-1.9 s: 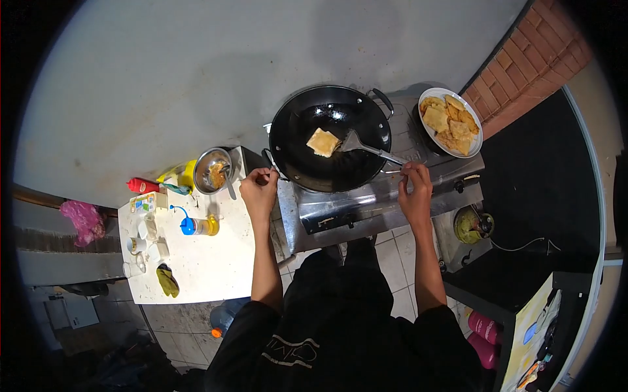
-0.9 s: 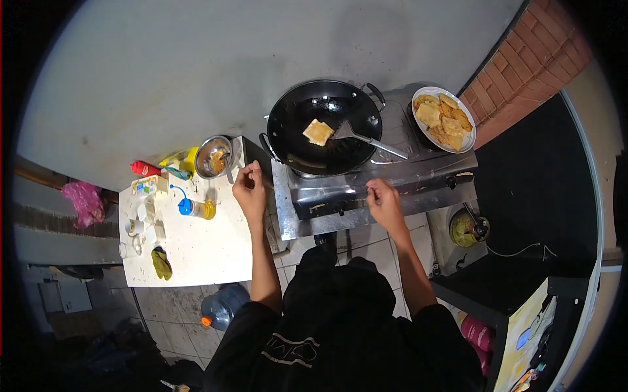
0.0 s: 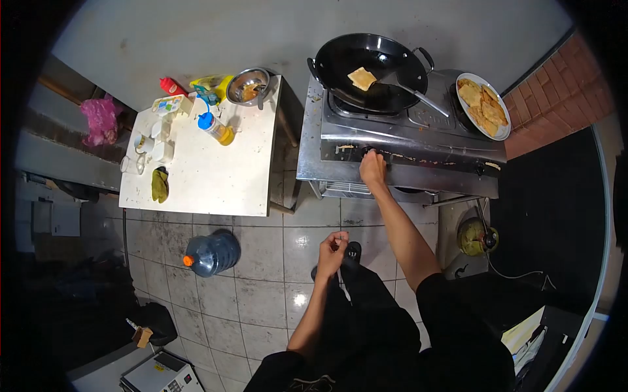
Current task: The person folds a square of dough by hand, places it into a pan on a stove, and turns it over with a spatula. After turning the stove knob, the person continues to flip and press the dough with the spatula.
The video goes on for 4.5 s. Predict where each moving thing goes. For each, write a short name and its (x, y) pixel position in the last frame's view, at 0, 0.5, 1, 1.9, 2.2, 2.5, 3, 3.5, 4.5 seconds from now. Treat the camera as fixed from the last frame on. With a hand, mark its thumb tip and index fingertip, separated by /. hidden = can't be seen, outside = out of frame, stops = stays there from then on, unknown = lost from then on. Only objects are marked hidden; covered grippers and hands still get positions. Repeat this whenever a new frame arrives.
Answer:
left hand: (346, 238)/(347, 234) (349, 262)/(351, 258) (342, 269)/(344, 265) (337, 274)/(339, 271) stops

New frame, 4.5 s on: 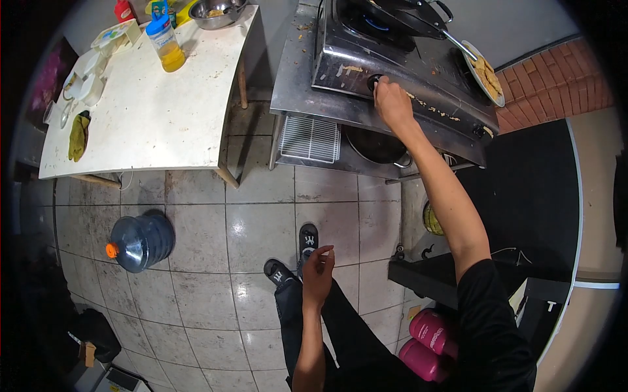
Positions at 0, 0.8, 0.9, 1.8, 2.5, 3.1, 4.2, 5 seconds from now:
slotted spatula with metal handle: (444, 33) (444, 33) (444, 33) (444, 33) (444, 33) (444, 33) (440, 7) outside
left hand: (333, 253)/(333, 248) (332, 254)/(332, 249) (332, 255)/(332, 250) (327, 258)/(328, 253) (297, 143)/(299, 135) outside outside outside
right hand: (380, 91)/(384, 88) (375, 84)/(384, 87) (375, 85)/(384, 87) (378, 88)/(384, 86) (472, 95)/(478, 79) (457, 56)/(465, 53) (473, 23)/(463, 24) outside/(430, 1)

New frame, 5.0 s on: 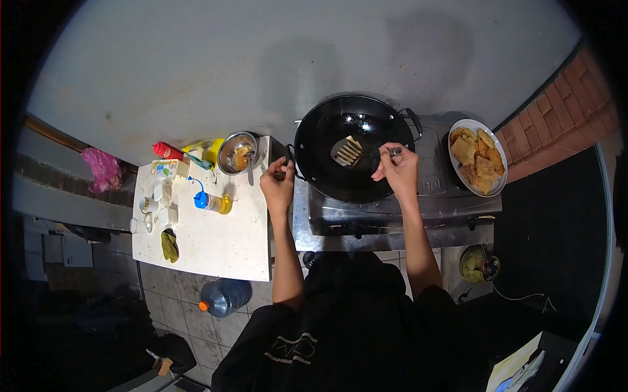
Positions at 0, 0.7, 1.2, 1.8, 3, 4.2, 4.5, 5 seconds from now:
slotted spatula with metal handle: (369, 152) (372, 155) (366, 154) (367, 162) (376, 165) (368, 162) stops
right hand: (383, 146)/(379, 151) (388, 156)/(385, 155) (381, 154)/(379, 155) (377, 165)/(378, 166) (389, 166)/(390, 167) (378, 163)/(379, 164) (377, 163)/(379, 167) (378, 157)/(379, 159)

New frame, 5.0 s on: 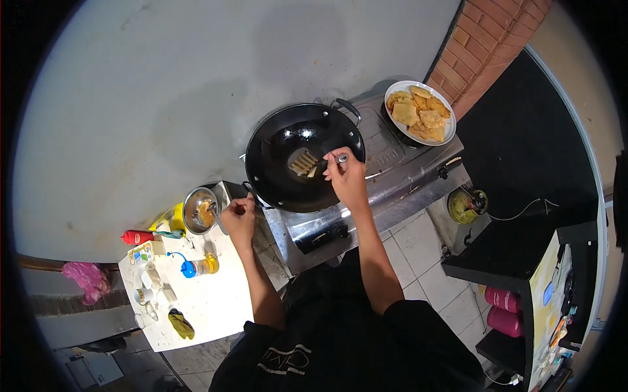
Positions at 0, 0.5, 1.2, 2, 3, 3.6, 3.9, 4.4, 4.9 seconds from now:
right hand: (329, 156)/(331, 157) (325, 165)/(328, 164) (335, 155)/(337, 154) (336, 163)/(337, 162) (335, 164)/(338, 165) (341, 163)/(341, 162) (339, 167)/(341, 166) (345, 159)/(345, 156) (333, 156)/(335, 156)

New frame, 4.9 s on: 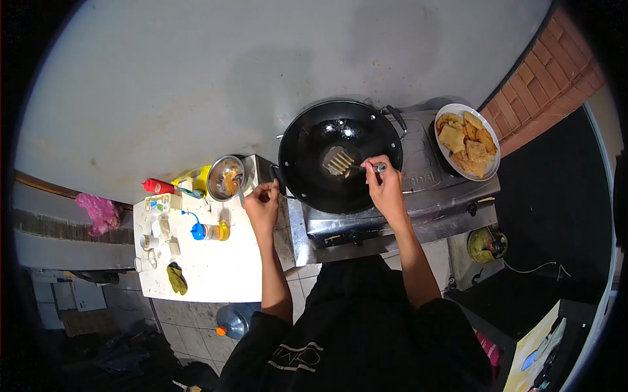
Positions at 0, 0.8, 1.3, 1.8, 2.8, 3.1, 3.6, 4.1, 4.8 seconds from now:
slotted spatula with metal handle: (356, 166) (366, 169) (366, 169) (366, 166) (370, 167) (374, 173) (373, 169) (360, 163) (362, 160)
right hand: (368, 165)/(370, 165) (380, 167)/(380, 166) (380, 168)/(382, 168) (382, 166)/(381, 164) (391, 160)/(389, 161) (390, 170)/(389, 169) (388, 166)/(388, 166) (373, 161)/(375, 160) (376, 158)/(375, 156)

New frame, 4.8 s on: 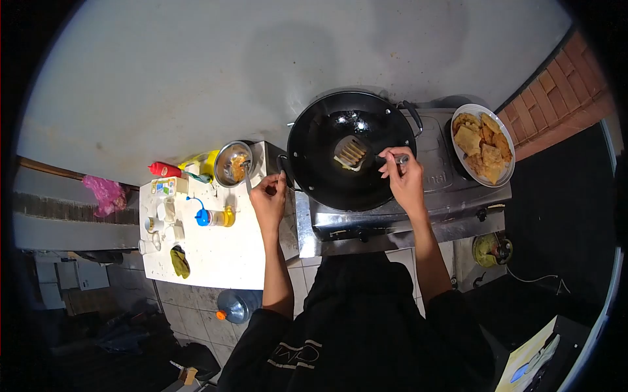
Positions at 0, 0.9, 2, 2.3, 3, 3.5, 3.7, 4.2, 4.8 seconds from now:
slotted spatula with metal handle: (374, 157) (366, 169) (363, 167) (369, 170) (369, 178) (364, 172) (365, 172) (370, 171) (362, 167)
right hand: (388, 155)/(387, 154) (383, 171)/(383, 171) (368, 169)/(370, 170) (378, 174)/(378, 173) (378, 180)/(380, 182) (370, 174)/(372, 176) (372, 175)/(374, 178) (380, 175)/(382, 174) (370, 168)/(372, 170)

